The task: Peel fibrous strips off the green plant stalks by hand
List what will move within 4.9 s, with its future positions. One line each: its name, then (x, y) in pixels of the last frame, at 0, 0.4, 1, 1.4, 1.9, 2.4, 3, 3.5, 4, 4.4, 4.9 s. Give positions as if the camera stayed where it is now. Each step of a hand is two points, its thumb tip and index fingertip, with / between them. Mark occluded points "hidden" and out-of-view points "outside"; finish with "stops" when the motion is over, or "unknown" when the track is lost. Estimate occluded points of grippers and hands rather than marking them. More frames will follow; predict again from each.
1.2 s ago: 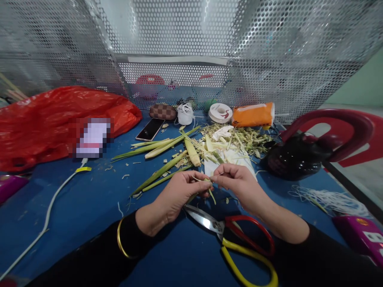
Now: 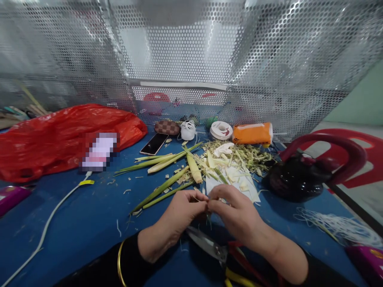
small green stalk piece tied with white string: (208, 207) (210, 210) (211, 211) (206, 201) (207, 201) (211, 210) (211, 211) (200, 206) (202, 207) (200, 205) (199, 204)
left hand: (213, 207)/(211, 206) (217, 215)/(217, 214) (214, 211)/(224, 210) (210, 195)/(208, 194) (210, 208)/(212, 207) (221, 218)/(216, 212) (213, 212)/(218, 214) (209, 194)/(207, 194) (209, 195)/(206, 195) (209, 195)/(206, 195) (206, 192)/(205, 192)
right hand: (216, 205)/(207, 211) (217, 200)/(214, 208) (213, 192)/(220, 203) (211, 192)/(216, 203) (216, 202)/(209, 208) (217, 200)/(215, 208) (210, 195)/(216, 206) (211, 197)/(216, 209) (213, 191)/(217, 203) (214, 192)/(219, 203) (228, 179)/(232, 187)

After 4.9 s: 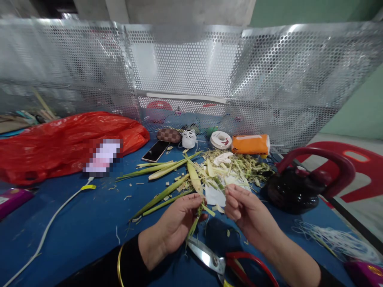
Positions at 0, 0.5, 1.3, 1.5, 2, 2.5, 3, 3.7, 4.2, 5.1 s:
small green stalk piece tied with white string: (199, 212) (202, 218) (208, 222) (205, 227) (172, 230) (170, 237) (169, 237) (165, 239) (165, 241) (167, 243)
left hand: (207, 200)/(205, 200) (211, 205)/(208, 203) (212, 204)/(213, 209) (215, 212)/(210, 209) (173, 219)/(170, 215) (163, 226)/(168, 225) (164, 227)/(167, 223) (164, 220)/(164, 225) (168, 236)/(166, 229) (167, 219)/(167, 222)
right hand: (227, 188)/(231, 196) (212, 205)/(211, 198) (211, 203)/(220, 214) (208, 202)/(216, 214) (179, 214)/(181, 212) (179, 218)/(180, 225) (177, 216)/(173, 223) (177, 217)/(174, 225) stops

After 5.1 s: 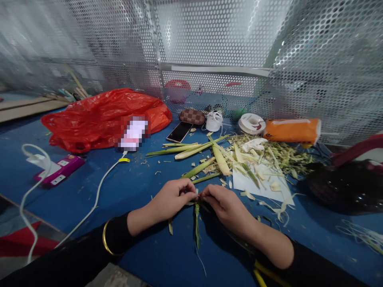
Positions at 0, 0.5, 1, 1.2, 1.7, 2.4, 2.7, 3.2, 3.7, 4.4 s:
small green stalk piece tied with white string: (197, 215) (197, 217) (198, 218) (198, 215) (198, 215) (199, 216) (199, 215) (199, 214) (203, 215) (196, 207)
scissors with red and yellow handles: (251, 252) (251, 252) (251, 252) (251, 252) (244, 240) (282, 276) stops
left hand: (196, 195)/(195, 198) (199, 193)/(198, 195) (203, 201)/(204, 205) (204, 194)/(204, 199) (205, 195)/(203, 200) (206, 197)/(204, 201) (203, 192)/(203, 201) (203, 196)/(202, 196) (202, 202)/(202, 201) (200, 194)/(199, 196)
right hand: (206, 195)/(204, 203) (204, 197)/(203, 203) (203, 190)/(200, 190) (215, 180)/(212, 170) (235, 240)/(244, 242) (221, 197)/(216, 191) (205, 193)/(208, 200) (205, 208)/(205, 214) (210, 197)/(199, 187) (207, 196)/(199, 192)

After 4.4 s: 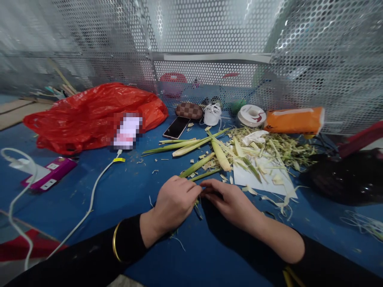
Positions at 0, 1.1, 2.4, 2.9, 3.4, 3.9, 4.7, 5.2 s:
left hand: (200, 193)/(198, 194) (199, 192)/(201, 194) (200, 192)/(203, 194) (194, 185)/(195, 189) (192, 185)/(191, 189) (191, 185)/(191, 190) (201, 190)/(200, 198) (202, 197)/(204, 204)
right hand: (207, 194)/(198, 191) (209, 190)/(210, 194) (208, 191)/(211, 198) (214, 196)/(214, 205) (209, 201)/(214, 209) (211, 203)/(213, 209) (207, 199)/(211, 205) (204, 185)/(209, 192)

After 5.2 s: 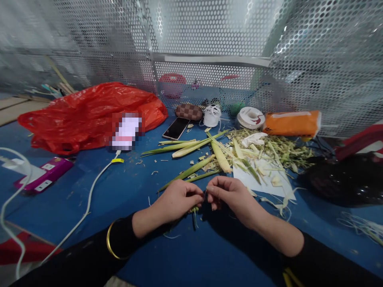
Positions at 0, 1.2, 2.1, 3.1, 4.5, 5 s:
small green stalk piece tied with white string: (193, 209) (186, 207) (187, 207) (187, 203) (199, 197) (201, 196)
left hand: (202, 199)/(204, 205) (205, 191)/(201, 193) (205, 191)/(199, 190) (204, 192)/(201, 191) (201, 190)/(202, 193) (202, 190)/(203, 193)
right hand: (205, 186)/(210, 194) (207, 198)/(204, 198) (205, 201)/(209, 208) (207, 200)/(205, 208) (206, 193)/(200, 189) (211, 189)/(212, 195)

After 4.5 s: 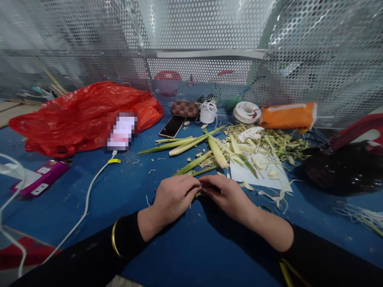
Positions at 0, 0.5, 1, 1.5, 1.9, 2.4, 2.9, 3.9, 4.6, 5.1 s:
small green stalk piece tied with white string: (196, 194) (198, 192) (194, 190) (195, 190) (197, 205) (231, 193) (238, 197) (217, 188) (212, 180) (213, 177)
scissors with red and yellow handles: (284, 266) (284, 266) (284, 266) (284, 266) (284, 266) (284, 266) (284, 266) hidden hidden (285, 249)
left hand: (198, 186)/(199, 190) (199, 187)/(200, 190) (189, 183)/(190, 188) (190, 183)/(191, 187) (200, 185)/(201, 190) (247, 195)/(238, 193) (246, 197)/(240, 198) (227, 183)/(223, 189) (221, 178)/(216, 180) (221, 177)/(216, 181)
right hand: (203, 189)/(197, 186) (208, 185)/(209, 191) (209, 182)/(213, 188) (206, 184)/(208, 189) (202, 191)/(206, 198) (245, 185)/(244, 193) (263, 198)/(260, 207) unknown

